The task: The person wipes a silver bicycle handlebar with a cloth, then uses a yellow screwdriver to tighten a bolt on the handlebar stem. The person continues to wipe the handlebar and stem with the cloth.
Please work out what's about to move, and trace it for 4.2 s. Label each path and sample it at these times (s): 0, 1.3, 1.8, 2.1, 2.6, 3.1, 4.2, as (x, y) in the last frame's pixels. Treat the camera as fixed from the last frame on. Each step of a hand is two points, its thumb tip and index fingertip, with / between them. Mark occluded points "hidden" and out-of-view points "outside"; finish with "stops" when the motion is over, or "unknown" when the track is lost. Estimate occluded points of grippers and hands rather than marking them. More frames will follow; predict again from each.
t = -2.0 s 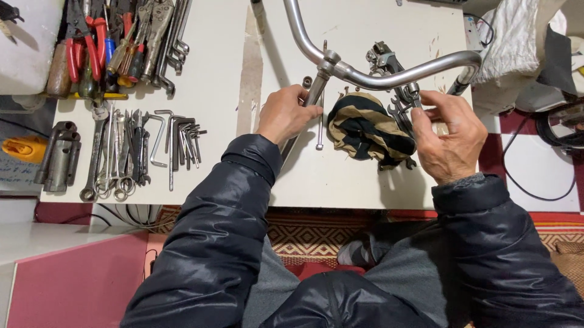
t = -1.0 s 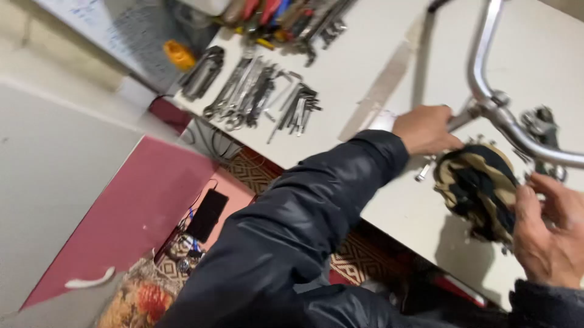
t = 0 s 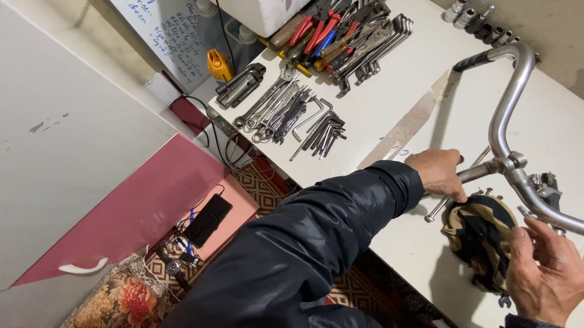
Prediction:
left hand: (464, 203)/(457, 165) (448, 107)/(436, 83) (306, 53)/(299, 42) (299, 53)/(286, 40) (297, 53)/(286, 42) (285, 66)/(272, 53) (292, 49)/(279, 38)
right hand: (520, 233)/(531, 223) (514, 225)/(527, 214) (511, 230)/(520, 220) (507, 229)/(516, 220) (503, 229)/(509, 221) (498, 230)/(506, 221) (487, 233)/(495, 221)

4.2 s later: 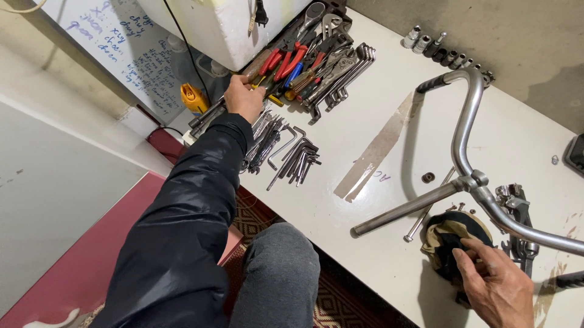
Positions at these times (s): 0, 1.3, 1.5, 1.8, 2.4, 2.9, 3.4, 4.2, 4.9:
yellow-handled screwdriver: hidden hidden hidden hidden hidden hidden (278, 95) (258, 119) (428, 202)
dark green-handled screwdriver: (265, 85) hidden hidden hidden hidden hidden hidden (272, 102) (272, 102)
left hand: (261, 91)/(248, 81) (299, 89)/(289, 84) (293, 93)/(289, 86) (289, 99)/(284, 89) (289, 99)/(280, 89) (286, 101)/(278, 88) (283, 108)/(278, 94) (244, 134)/(233, 127) (405, 240)/(387, 219)
right hand: (459, 257)/(466, 244) (454, 263)/(462, 250) (453, 263)/(462, 248) (452, 262)/(461, 249) (449, 263)/(458, 248) (454, 264)/(464, 247) (448, 260)/(457, 243) (447, 276)/(456, 254) (459, 250)/(463, 221)

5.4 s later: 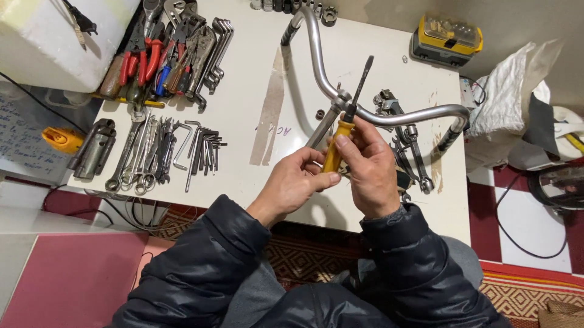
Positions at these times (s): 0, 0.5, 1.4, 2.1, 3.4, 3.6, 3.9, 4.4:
yellow-handled screwdriver: (347, 126) (350, 145) (371, 125) (369, 124) (367, 131) stops
left hand: (337, 175)/(324, 158) (344, 121)/(342, 128) (346, 108)/(335, 120) (353, 97)/(332, 118) (353, 99)/(327, 124) (354, 101)/(328, 127) (357, 103)/(327, 122) (358, 101)/(327, 121)
right hand: (342, 135)/(345, 114) (350, 156)/(350, 132) (370, 129)/(370, 114) (368, 128)/(364, 113) (365, 133)/(363, 119) stops

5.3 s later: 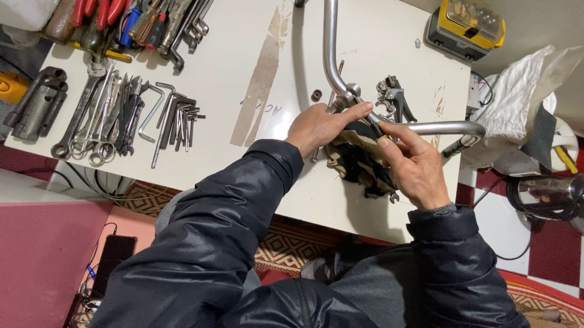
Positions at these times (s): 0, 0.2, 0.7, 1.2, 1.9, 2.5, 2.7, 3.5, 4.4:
silver bicycle handlebar with stem: (351, 95) (349, 95) (350, 96) (347, 99) (360, 97) (372, 89) (378, 79) (404, 77) (412, 102)
yellow-handled screwdriver: (383, 138) (379, 139) (378, 145) (383, 151) (505, 130) (533, 140) (538, 142) (438, 167) (411, 197)
left hand: (380, 107)/(335, 118) (377, 108)/(332, 119) (376, 110)/(333, 122) (373, 113)/(333, 122) (358, 89)/(337, 126) (367, 89)/(351, 113) (367, 73)/(357, 107) (417, 101)/(392, 83) (402, 120)/(400, 90)
right hand: (384, 140)/(381, 123) (378, 143)/(376, 127) (375, 144)/(375, 128) (369, 156)/(384, 139) (466, 112)/(488, 115) (485, 118)/(515, 120) (497, 118)/(521, 119) (441, 174)/(433, 138) (423, 194)/(408, 171)

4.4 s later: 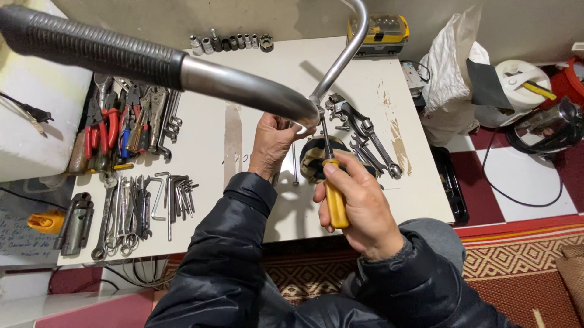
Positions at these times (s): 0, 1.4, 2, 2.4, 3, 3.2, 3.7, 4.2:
silver bicycle handlebar with stem: (312, 109) (309, 121) (294, 118) (283, 118) (284, 123) (283, 120) (278, 123) (276, 125)
yellow-handled screwdriver: (331, 171) (335, 201) (324, 207) (318, 206) (317, 181) (308, 156) (305, 155) (300, 160)
left hand: (313, 124)/(299, 106) (321, 138)/(305, 126) (307, 145)/(298, 120) (276, 107)/(286, 119) (282, 114)/(286, 120) (282, 116)/(286, 120) (276, 117)/(282, 123) (270, 113)/(278, 120)
right hand: (332, 164)/(324, 155) (331, 165)/(317, 164) (310, 165)/(306, 164) (305, 167)/(301, 163) (319, 160)/(305, 154) (317, 159)/(304, 149) (311, 158)/(302, 135) (306, 159)/(296, 135)

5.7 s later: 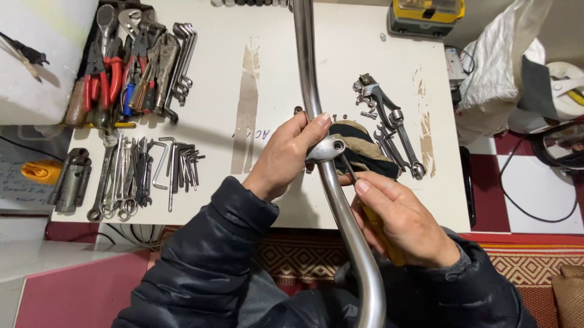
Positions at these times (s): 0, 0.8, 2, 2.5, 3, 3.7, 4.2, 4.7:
silver bicycle handlebar with stem: (322, 149) (318, 151) (324, 157) (325, 159) (305, 165) (294, 165) (336, 170) (345, 158)
yellow-handled screwdriver: (367, 205) (363, 207) (355, 196) (354, 196) (362, 217) (360, 178) (372, 219) (372, 219)
left hand: (327, 114)/(324, 138) (334, 72)/(334, 88) (320, 97)/(341, 109) (340, 236)/(334, 226) (343, 325)/(341, 318) outside outside (260, 301)/(273, 262)
right hand: (366, 182)/(341, 178) (356, 185)/(332, 187) (356, 194)/(334, 194) (355, 199)/(333, 197) (360, 197)/(335, 195) (366, 178)/(364, 145) (350, 186)/(347, 165) (361, 182)/(362, 158)

